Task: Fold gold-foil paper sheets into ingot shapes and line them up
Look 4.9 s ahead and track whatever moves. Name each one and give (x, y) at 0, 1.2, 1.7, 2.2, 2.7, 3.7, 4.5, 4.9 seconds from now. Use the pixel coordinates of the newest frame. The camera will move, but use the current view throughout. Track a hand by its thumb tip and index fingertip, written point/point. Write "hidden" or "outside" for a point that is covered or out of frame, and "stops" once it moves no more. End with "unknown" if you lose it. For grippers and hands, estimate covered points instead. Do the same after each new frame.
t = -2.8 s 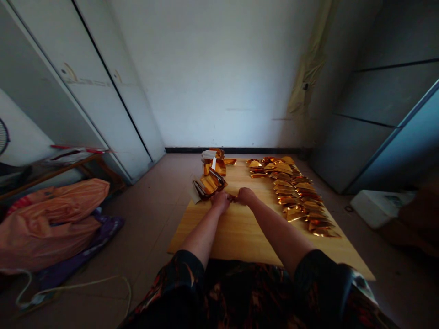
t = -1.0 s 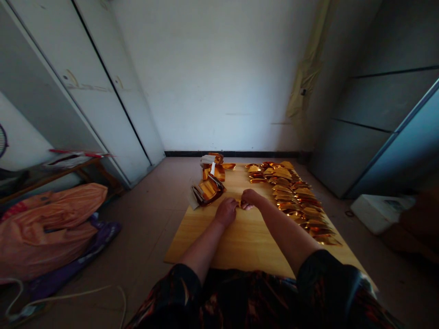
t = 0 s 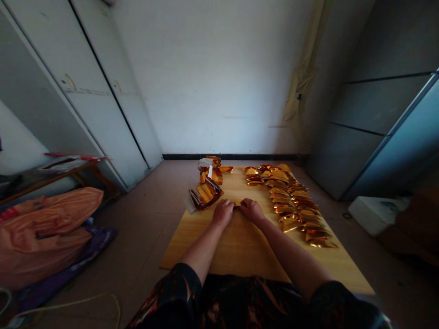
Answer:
right hand: (243, 206)/(240, 206) (245, 204)/(242, 205) (245, 205)/(243, 205) (246, 204)/(243, 205) (241, 203)/(244, 201) (240, 204)/(245, 200) (251, 205)/(247, 202) (251, 205)/(248, 201)

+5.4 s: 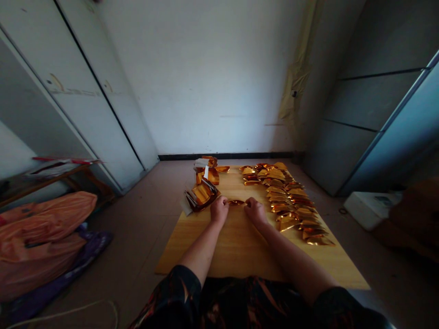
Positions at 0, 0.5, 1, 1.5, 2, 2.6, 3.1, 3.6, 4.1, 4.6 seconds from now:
gold foil paper ingot: (236, 202) (237, 202) (236, 201) (239, 196) (252, 185) stops
left hand: (225, 203)/(228, 202) (226, 203)/(229, 203) (228, 204)/(229, 201) (230, 198)/(232, 200) (243, 190)/(246, 192) (244, 186)/(246, 189) (245, 188)/(246, 188) (218, 192)/(219, 194) (209, 197)/(208, 199) (210, 198)/(209, 200)
right hand: (248, 208)/(245, 204) (249, 210)/(246, 208) (250, 210)/(246, 209) (250, 212)/(246, 210) (255, 218)/(252, 217) (253, 221)/(249, 221) (253, 222)/(249, 222) (249, 217)/(248, 219) stops

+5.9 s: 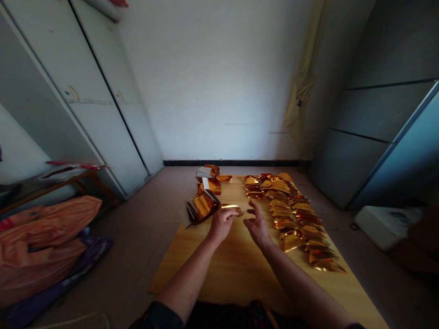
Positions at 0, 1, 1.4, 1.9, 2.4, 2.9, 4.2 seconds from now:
gold foil sheet with white back: (231, 209) (234, 226) (238, 233) (240, 228) (239, 229) (236, 228) (236, 225)
left hand: (231, 217)/(239, 215) (225, 227)/(227, 221) (225, 244)/(233, 228) (235, 239)/(235, 243) (235, 233)/(234, 238) (229, 233)/(231, 228) (226, 226)/(233, 227)
right hand: (247, 221)/(247, 202) (245, 216)/(244, 213) (241, 222)/(241, 214) (243, 216)/(241, 219) (247, 233)/(244, 225) (245, 221)/(244, 221) (245, 219)/(247, 220)

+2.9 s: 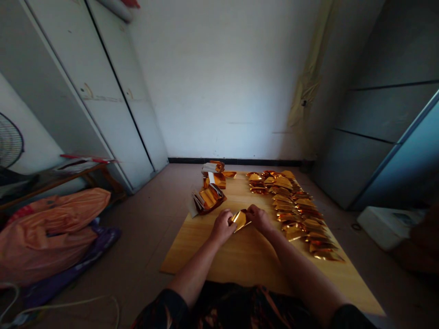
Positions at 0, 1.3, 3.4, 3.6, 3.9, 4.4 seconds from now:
left hand: (233, 224)/(235, 220) (230, 218)/(237, 219) (235, 218)/(237, 210) stops

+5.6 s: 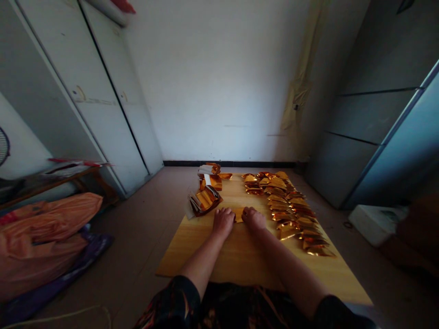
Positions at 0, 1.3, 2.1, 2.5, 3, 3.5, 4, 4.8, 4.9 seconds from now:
left hand: (234, 218)/(234, 220) (233, 220)/(235, 217) (232, 221)/(236, 216) (234, 222)/(236, 216) (234, 221)/(235, 215) (233, 220)/(236, 218) (229, 212)/(232, 209) stops

